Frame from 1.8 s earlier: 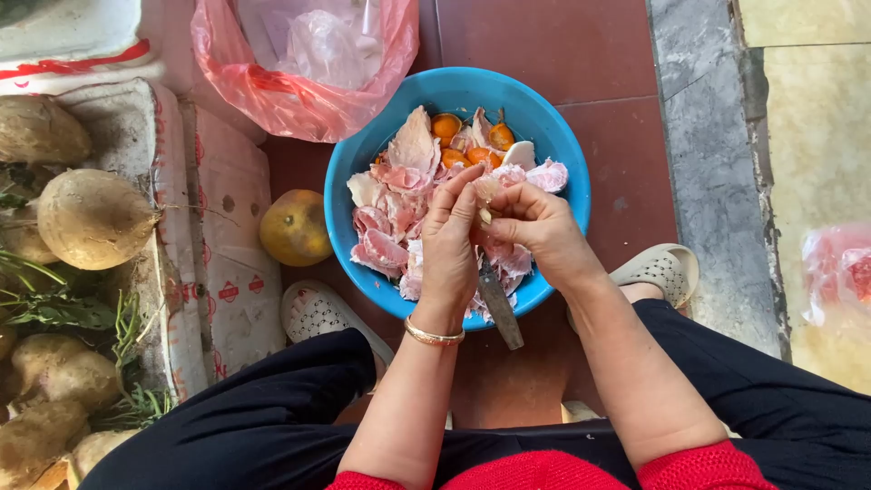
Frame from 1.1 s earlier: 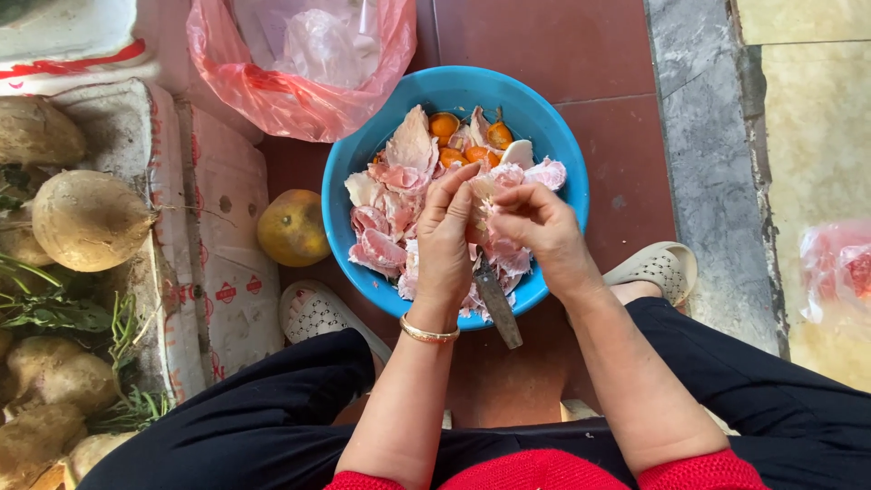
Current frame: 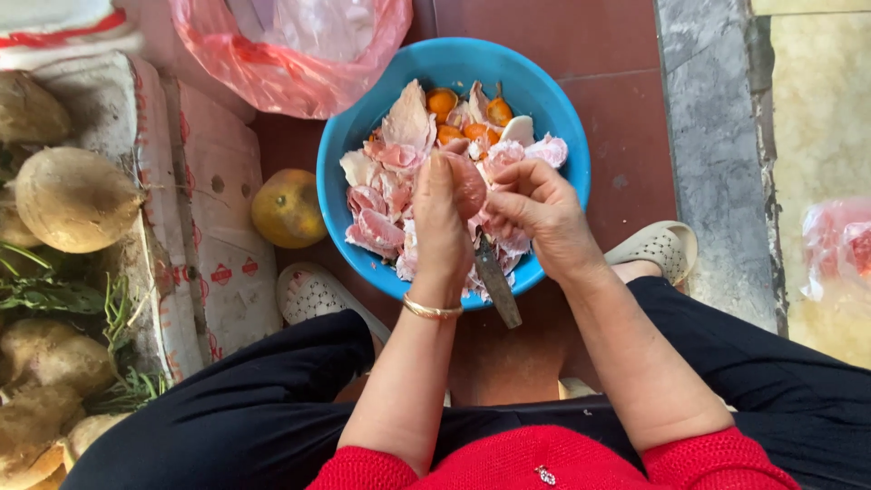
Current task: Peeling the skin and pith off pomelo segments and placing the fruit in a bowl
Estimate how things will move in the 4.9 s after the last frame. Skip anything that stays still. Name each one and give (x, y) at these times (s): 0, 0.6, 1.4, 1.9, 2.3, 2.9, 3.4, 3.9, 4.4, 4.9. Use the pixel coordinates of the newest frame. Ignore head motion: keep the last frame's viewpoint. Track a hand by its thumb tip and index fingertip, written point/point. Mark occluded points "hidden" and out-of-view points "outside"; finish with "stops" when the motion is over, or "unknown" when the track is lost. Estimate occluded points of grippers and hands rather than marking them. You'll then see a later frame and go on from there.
pink pomelo segment: (464, 185) (423, 176) (462, 171) (471, 181) (473, 179) (469, 191) (474, 186) (493, 188) (479, 184) (483, 184)
knife with dark blade and wooden handle: (489, 268) (505, 240) (559, 225) (535, 239) (530, 261) (505, 257) (496, 243) (585, 206) (525, 263) (528, 261)
left hand: (436, 161)/(457, 144) (375, 143)/(405, 132) (423, 142)/(455, 139) (429, 144)/(460, 174) (434, 143)/(462, 179) (420, 131)/(462, 176) (436, 143)/(461, 166) (460, 147)/(486, 142) (432, 151)/(470, 137) (439, 157)/(472, 139)
right hand: (491, 194)/(500, 179) (521, 240)/(509, 198) (553, 255)/(556, 218) (544, 288)/(540, 210) (525, 280)/(528, 210) (487, 274)/(485, 206) (484, 263)/(481, 201) (605, 188)/(586, 153) (509, 282)/(518, 205) (507, 279)/(517, 195)

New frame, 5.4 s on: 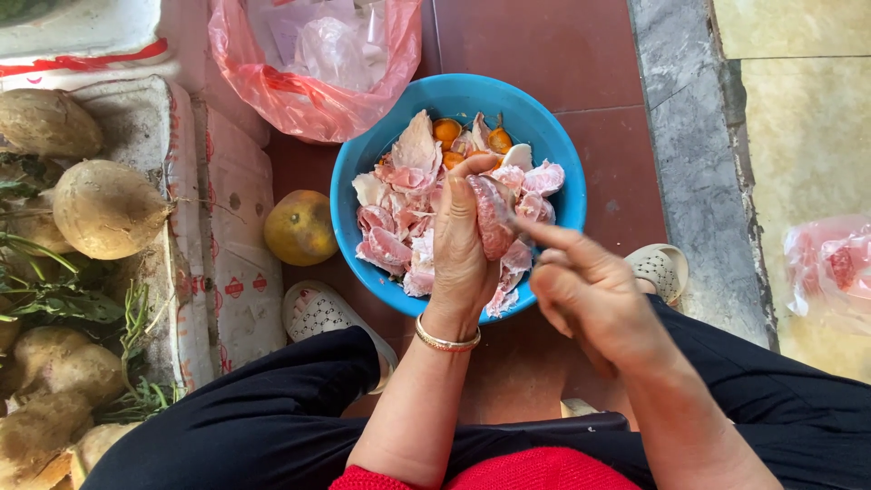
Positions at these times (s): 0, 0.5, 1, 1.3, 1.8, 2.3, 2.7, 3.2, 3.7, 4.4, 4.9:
pink pomelo segment: (491, 216) (492, 209) (502, 205) (505, 216) (517, 230) (511, 240) (498, 238) (494, 229) (520, 223) (522, 232) (527, 234)
knife with dark blade and wooden handle: (540, 259) (529, 282) (535, 280) (534, 265) (638, 241) (631, 276) (606, 262) (551, 275) (548, 284) (549, 287) (553, 277)
left hand: (453, 180)/(490, 163) (452, 187)/(484, 156) (471, 198)/(491, 164) (472, 198)/(500, 165) (493, 200)/(524, 171) (483, 223)/(519, 197) (465, 217)/(521, 179) (458, 200)/(492, 172) (497, 213)/(515, 184) (508, 222)/(505, 165) (520, 232)/(510, 170)
right hand: (541, 275)/(521, 220) (519, 307)/(519, 218) (515, 299)/(515, 229) (535, 293)/(519, 234) (665, 258)/(644, 200) (632, 266)/(606, 211) (607, 254)/(604, 193) (554, 292)/(548, 213) (536, 306)/(533, 222) (536, 310)/(532, 225) (547, 299)/(535, 228)

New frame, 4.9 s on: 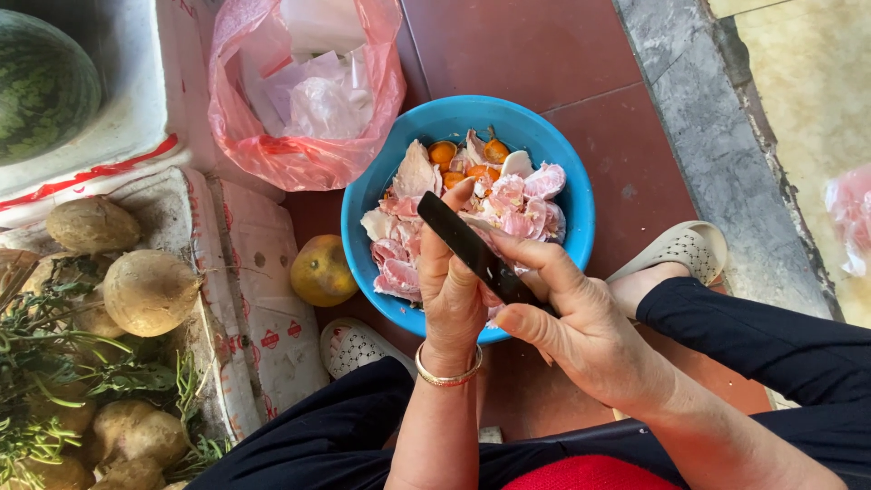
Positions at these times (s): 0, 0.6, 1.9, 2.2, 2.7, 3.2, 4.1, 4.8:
pink pomelo segment: (487, 248) (480, 267) (488, 275) (481, 280) (485, 291) (455, 259) (505, 228) outside
knife with dark blade and wooden handle: (513, 289) (519, 302) (535, 293) (525, 303) (522, 292) (546, 269) (471, 292) (471, 292)
left hand: (470, 251)/(465, 187) (445, 256)/(444, 188) (466, 263)/(477, 223) (463, 260)/(462, 224) (469, 264)/(466, 210) (407, 242)/(404, 169) (476, 195)/(488, 200) (592, 249)/(573, 194)
right hand: (507, 313)/(492, 241) (520, 317)/(492, 243) (541, 301)/(517, 265) (526, 329)/(501, 236) (513, 322)/(494, 256) (534, 255)/(537, 226) (529, 263)/(521, 192) outside

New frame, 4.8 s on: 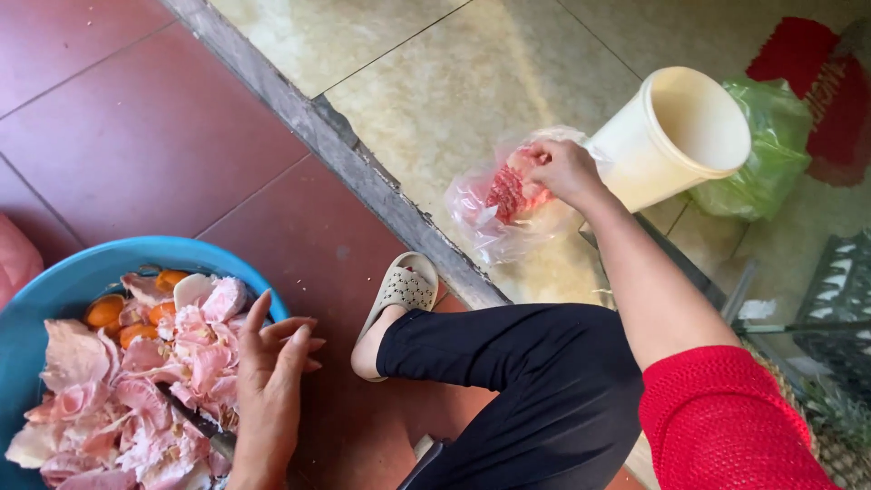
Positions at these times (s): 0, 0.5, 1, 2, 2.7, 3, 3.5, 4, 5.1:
pink pomelo segment: (509, 188) (525, 142) hidden hidden hidden hidden hidden hidden hidden
knife with dark blade and wooden handle: (215, 436) (215, 436) (215, 436) (266, 373) (235, 453) (206, 485) outside (143, 476) (165, 434)
pink pomelo segment: hidden hidden hidden (178, 374) (164, 419) (152, 415) (154, 414) (192, 430) (184, 438)
left hand: (300, 339)/(268, 297) (202, 378)/(166, 356) (111, 419)/(105, 406) (173, 364)/(155, 352) (129, 414)/(150, 416) (111, 416)/(130, 417) (115, 414)/(133, 416) (152, 405)/(166, 418) (152, 415)/(156, 407)
right hand: (529, 178)/(528, 159) (520, 147)/(523, 135) (395, 238)/(374, 215) (305, 365)/(298, 352) (248, 416)/(225, 377) (253, 470)/(222, 415) (242, 474)/(212, 418) (197, 467)/(160, 422) (221, 418)/(188, 388)

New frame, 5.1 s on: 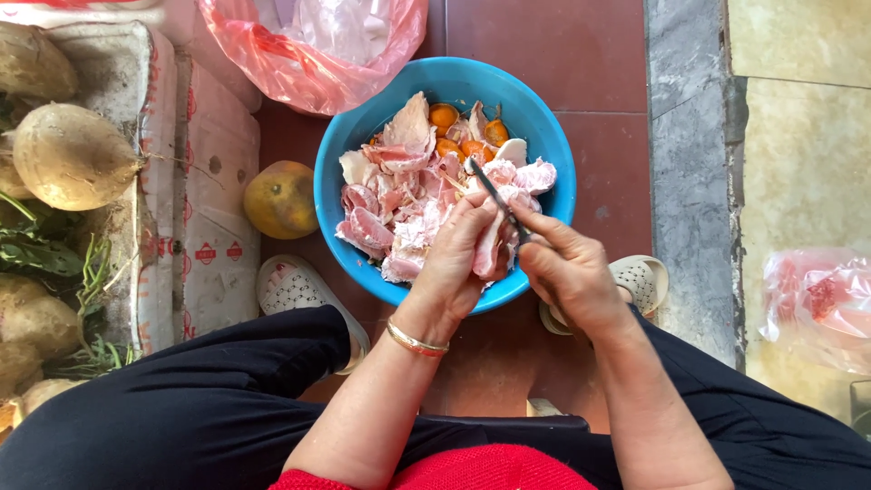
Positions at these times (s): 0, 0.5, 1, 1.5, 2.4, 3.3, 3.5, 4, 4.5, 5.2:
knife with dark blade and wooden handle: (521, 230) (569, 244) (565, 246) (530, 261) (483, 280) stops
pink pomelo segment: (490, 238) (496, 249) (507, 241) (468, 230) (493, 228) (448, 200) (452, 203) (446, 205) (448, 209) (461, 213)
left hand: (492, 202)/(492, 198) (501, 217)/(518, 192) (502, 229)/(509, 228) (450, 189)/(480, 210) (484, 201)/(495, 203) (402, 189)/(431, 165) (412, 196)/(435, 162) (404, 194)/(430, 159) (424, 180)/(424, 170) (435, 179)/(457, 176)
right hand: (525, 251)/(518, 206) (587, 224)/(551, 198) (578, 238)/(550, 201) (488, 258)/(488, 237) (513, 219)/(514, 222) (468, 237)/(474, 222) (465, 235)/(467, 227) (477, 241)/(481, 236) (467, 237)/(473, 242) (490, 237)/(515, 227)

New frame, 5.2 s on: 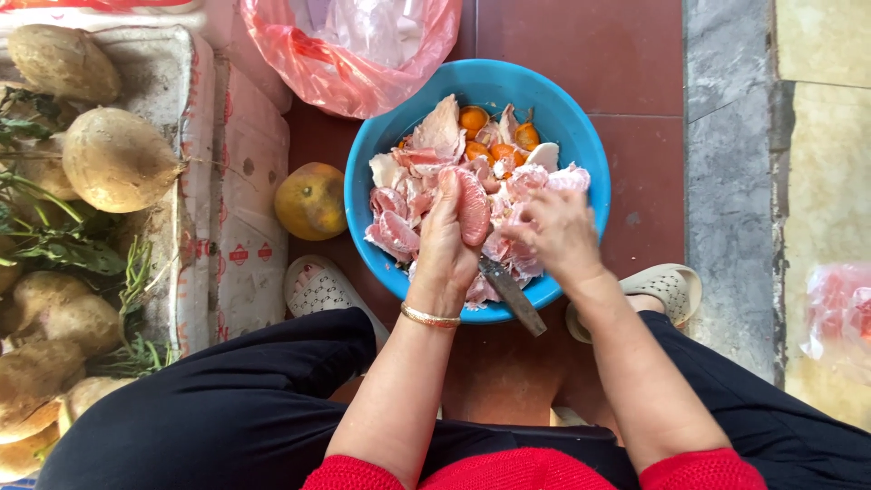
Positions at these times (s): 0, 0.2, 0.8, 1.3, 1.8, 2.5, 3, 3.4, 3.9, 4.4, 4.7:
pink pomelo segment: (471, 207) (476, 200) (507, 200) (506, 204) (510, 205) (510, 208) (513, 219) (488, 214) (486, 216) (488, 218) (499, 224)
left hand: (445, 173)/(467, 170) (457, 178)/(454, 180) (497, 199)/(486, 190) (498, 202)/(482, 189) (522, 211)/(509, 176) (525, 219)/(515, 182) (510, 198)/(522, 186) (468, 185)/(489, 189) (472, 180)/(485, 177) (474, 179)/(487, 176) (492, 184)/(514, 183)
right hand: (498, 231)/(524, 222) (509, 238)/(517, 206) (535, 198)/(541, 185) (532, 195)/(529, 192) (532, 210)/(527, 202) (529, 204)/(527, 201) (542, 212)/(532, 207) (534, 210)/(529, 210) (516, 227)/(519, 229) (508, 223)/(516, 223) (566, 171)/(576, 172)

